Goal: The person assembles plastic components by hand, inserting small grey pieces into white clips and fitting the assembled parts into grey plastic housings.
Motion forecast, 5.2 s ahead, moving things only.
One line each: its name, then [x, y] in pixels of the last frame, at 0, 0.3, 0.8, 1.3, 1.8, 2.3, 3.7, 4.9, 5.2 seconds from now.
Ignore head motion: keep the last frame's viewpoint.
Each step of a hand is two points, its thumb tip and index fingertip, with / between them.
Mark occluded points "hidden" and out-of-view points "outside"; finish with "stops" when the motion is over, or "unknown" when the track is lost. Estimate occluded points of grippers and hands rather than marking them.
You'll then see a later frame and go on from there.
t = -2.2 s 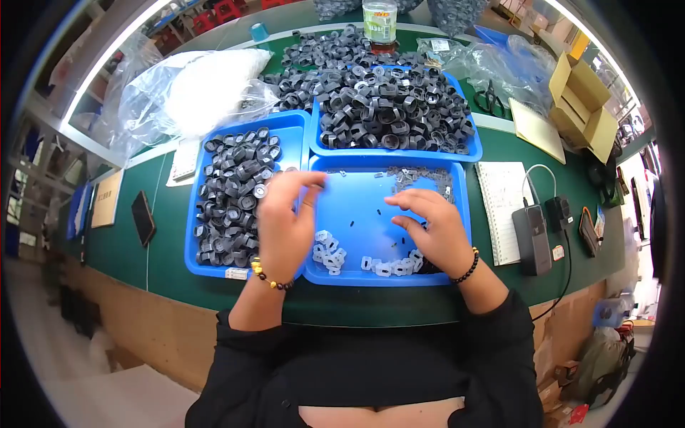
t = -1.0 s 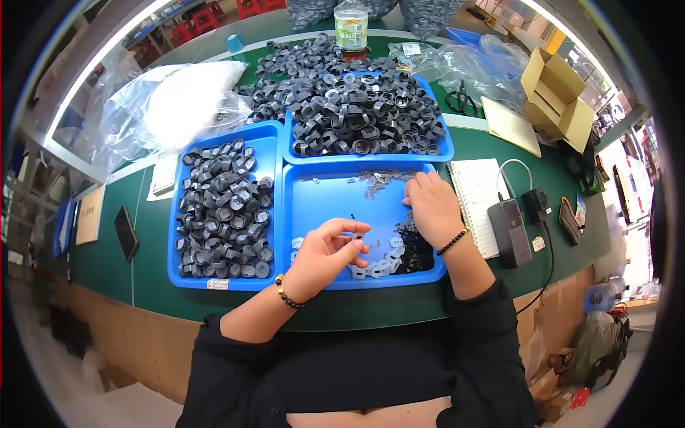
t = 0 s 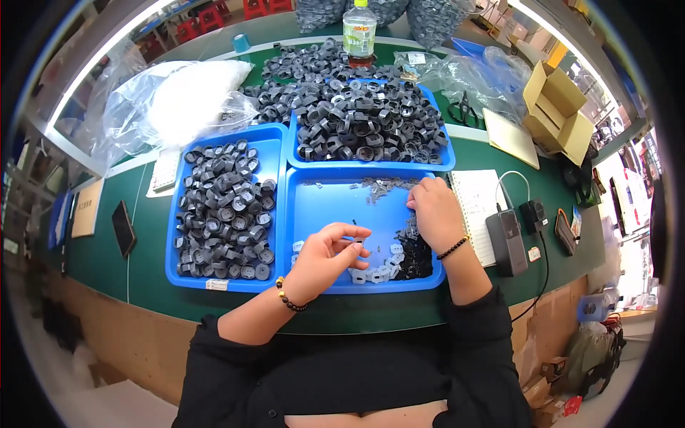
white plastic clip: [359, 241] [356, 232] [358, 231] [351, 228] [357, 232] [359, 240] [356, 234] [355, 224] [358, 227]
grey plastic housing: hidden hidden hidden hidden hidden hidden [442, 140] [373, 221] [368, 226]
left hand: [362, 247]/[368, 235] [355, 238]/[363, 226] [349, 231]/[362, 218] [343, 226]/[352, 218] [345, 231]/[355, 222] [352, 242]/[360, 230] [358, 234]/[360, 230] [346, 228]/[348, 220] [345, 229]/[347, 223]
right hand: [413, 203]/[414, 198] [397, 198]/[394, 200] [378, 224]/[367, 211] [373, 236]/[389, 213] [373, 236]/[393, 216] [373, 240]/[399, 221] [436, 142]/[444, 134] [367, 237]/[362, 213] [366, 240]/[365, 199]

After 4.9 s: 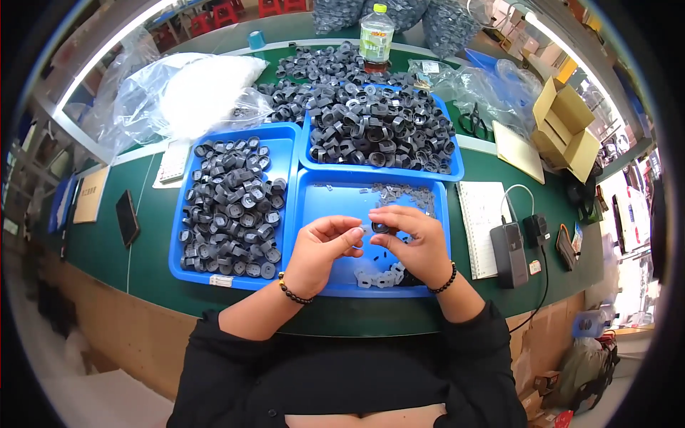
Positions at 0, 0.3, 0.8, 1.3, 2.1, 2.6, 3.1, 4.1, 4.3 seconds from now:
grey plastic housing: [382, 227] [378, 231] [371, 243] [372, 246] [371, 253] [364, 248] [376, 244] hidden hidden
left hand: [355, 232]/[358, 224] [355, 233]/[356, 227] [364, 244]/[361, 233] [368, 245]/[374, 235] [372, 255]/[375, 250] [367, 257]/[365, 247] [360, 240]/[356, 213] [277, 184]/[273, 178] [321, 245]/[320, 238]
right hand: [375, 241]/[372, 218] [374, 244]/[377, 204] [370, 252]/[374, 211] [373, 252]/[368, 228] [376, 263]/[365, 231] [368, 264]/[363, 224] [371, 255]/[369, 220] [419, 203]/[419, 193] [414, 213]/[417, 209]

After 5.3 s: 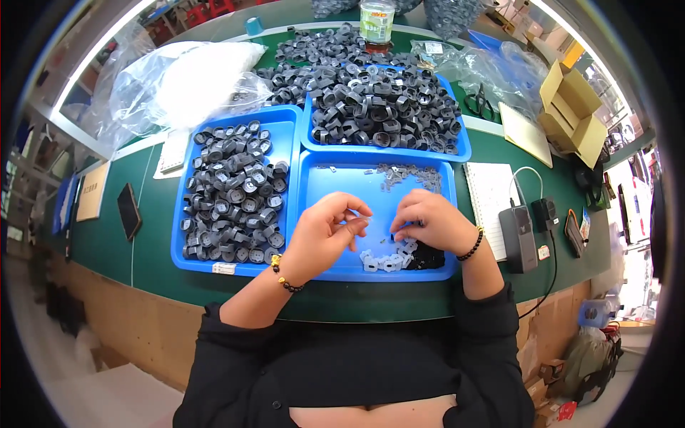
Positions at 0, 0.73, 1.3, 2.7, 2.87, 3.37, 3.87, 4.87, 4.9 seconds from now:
white plastic clip: [359, 217] [372, 220] [366, 213] [372, 219] [377, 219] [376, 220] stops
left hand: [367, 229]/[369, 220] [372, 232]/[378, 210] [364, 219]/[373, 204] [367, 222]/[376, 223] [367, 220]/[374, 221] [371, 230]/[372, 227] [369, 225]/[378, 204] [364, 227]/[376, 212] [364, 227]/[376, 212]
right hand: [400, 239]/[400, 232] [415, 200]/[414, 197] [402, 210]/[405, 207] [385, 222]/[381, 213] [383, 221]/[382, 213] [384, 226]/[386, 220] [390, 221]/[390, 222] stops

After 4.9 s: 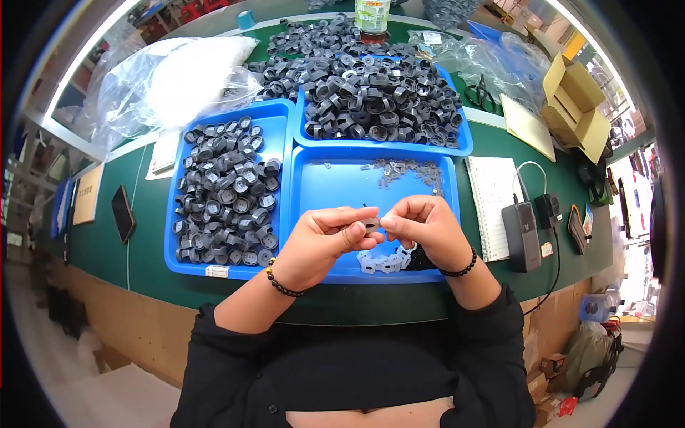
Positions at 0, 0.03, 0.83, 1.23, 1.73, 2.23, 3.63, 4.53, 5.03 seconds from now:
white plastic clip: [371, 225] [371, 225] [367, 225] [367, 221] [368, 229] [376, 231] [366, 211] hidden hidden
grey plastic housing: hidden hidden hidden hidden hidden [452, 125] [376, 205] [371, 225] [375, 236]
left hand: [360, 228]/[373, 211] [360, 228]/[373, 211] [361, 226]/[371, 212] [361, 225]/[371, 211] [375, 230]/[375, 221] [376, 231]/[381, 222] [355, 215]/[357, 205] [364, 227]/[368, 214] [369, 240]/[381, 233]
right hand: [387, 220]/[386, 227] [387, 220]/[386, 227] [377, 223]/[382, 230] [378, 222]/[381, 228] [458, 134]/[455, 126] [456, 129]/[445, 117] [380, 219]/[374, 194] [379, 233]/[364, 216] [375, 252]/[364, 231]

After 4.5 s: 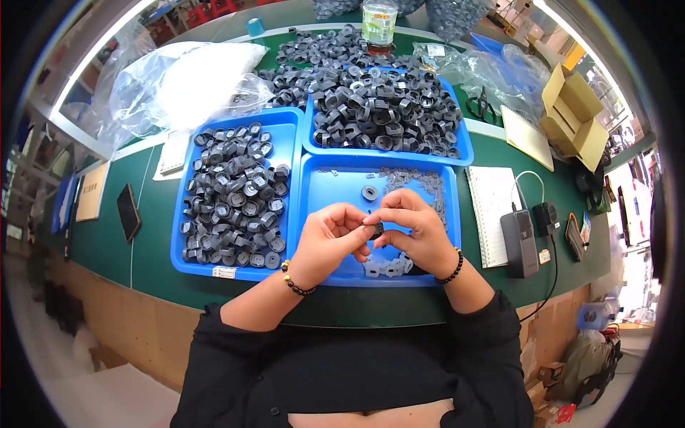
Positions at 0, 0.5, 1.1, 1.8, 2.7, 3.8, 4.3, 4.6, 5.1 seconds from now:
grey plastic housing: [376, 230] [380, 241] [375, 231] [344, 202] hidden hidden hidden hidden hidden
left hand: [369, 232]/[373, 220] [374, 244]/[385, 238] [356, 231]/[372, 211] [338, 211]/[343, 195] outside outside [373, 212]/[374, 202] [374, 213]/[374, 201] [382, 224]/[384, 215]
right hand: [383, 239]/[370, 222] [379, 256]/[370, 236] [370, 248]/[369, 218] [382, 226]/[378, 201] [395, 214]/[386, 206] [396, 240]/[389, 228] [420, 192]/[415, 187] [433, 202]/[434, 199] [432, 198]/[433, 195]

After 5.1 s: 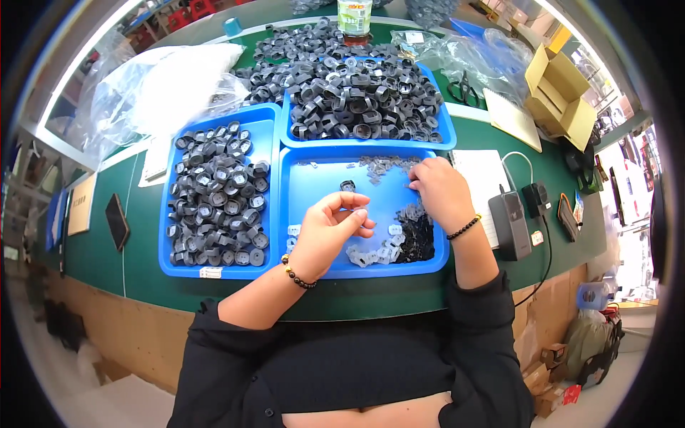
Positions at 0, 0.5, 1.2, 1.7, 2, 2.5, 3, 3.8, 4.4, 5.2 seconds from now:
white plastic clip: [356, 210] [359, 210] [364, 207] [366, 203] [350, 194] [357, 200] [365, 201] [365, 205] [366, 210] [368, 212]
left hand: [365, 213]/[366, 204] [364, 212]/[367, 203] [360, 209]/[366, 197] [358, 206]/[367, 192] [345, 198]/[351, 185] [350, 203]/[358, 190] [357, 206]/[365, 192] [355, 207]/[364, 193] [358, 212]/[367, 198] [359, 215]/[368, 202]
right hand: [416, 184]/[417, 181] [412, 185]/[412, 181] [381, 197]/[380, 192] [379, 197]/[375, 183] [388, 194]/[387, 188] [388, 208]/[381, 201] [378, 202]/[375, 196] [384, 203]/[385, 180] [381, 210]/[393, 188] [382, 210]/[397, 191]

